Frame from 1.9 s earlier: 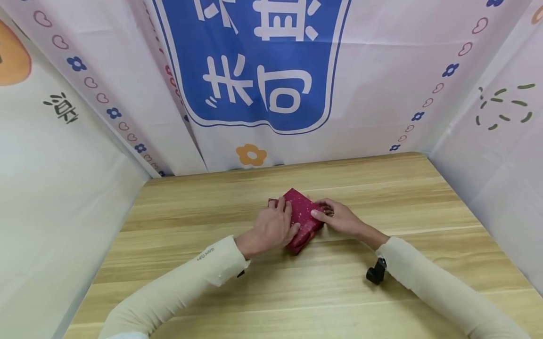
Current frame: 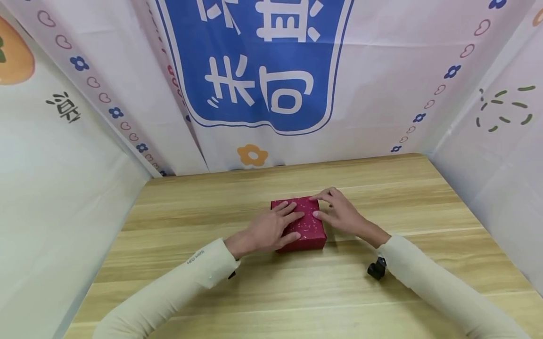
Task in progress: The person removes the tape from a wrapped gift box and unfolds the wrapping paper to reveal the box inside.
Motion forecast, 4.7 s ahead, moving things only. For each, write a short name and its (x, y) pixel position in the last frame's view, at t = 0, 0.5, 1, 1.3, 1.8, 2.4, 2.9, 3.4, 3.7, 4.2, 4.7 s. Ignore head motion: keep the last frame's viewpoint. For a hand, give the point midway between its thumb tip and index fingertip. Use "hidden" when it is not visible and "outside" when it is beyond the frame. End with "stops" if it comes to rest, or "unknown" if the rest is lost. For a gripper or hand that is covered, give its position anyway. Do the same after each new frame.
right hand: (304, 206) (306, 218) (306, 216) (307, 218) (307, 218) (305, 217) (307, 220) (307, 217) stops

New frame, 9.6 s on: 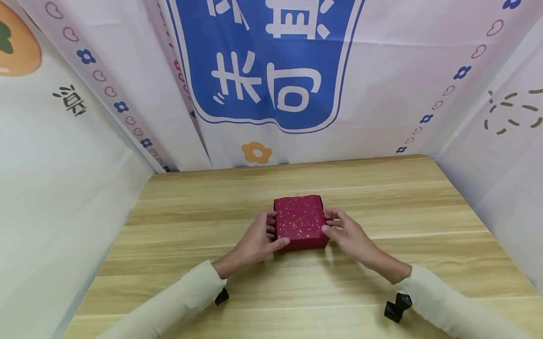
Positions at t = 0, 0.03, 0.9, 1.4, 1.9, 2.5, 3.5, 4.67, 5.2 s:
red gift box: (300, 222) (300, 222) (300, 222) (300, 222) (300, 222) (304, 221) (309, 218) (314, 214) (314, 214)
red gold-speckled wrapping paper: (300, 220) (300, 220) (303, 222) (302, 221) (303, 223) (304, 218) (309, 217) (312, 222) (313, 233)
left hand: (276, 226) (276, 226) (270, 249) (265, 250) (274, 223) (278, 215) (275, 211) (272, 218) (266, 243)
right hand: (316, 218) (316, 219) (321, 235) (333, 241) (321, 225) (313, 211) (322, 205) (335, 211) (351, 239)

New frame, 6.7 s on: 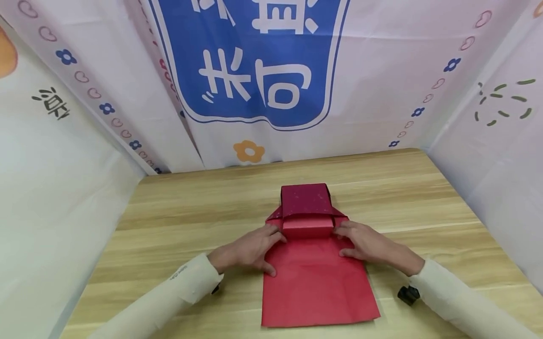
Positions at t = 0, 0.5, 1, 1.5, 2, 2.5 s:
left hand: (274, 256) (274, 255) (274, 245) (276, 247) (276, 230) (275, 224)
right hand: (328, 241) (327, 242) (325, 227) (324, 228) (323, 228) (324, 224)

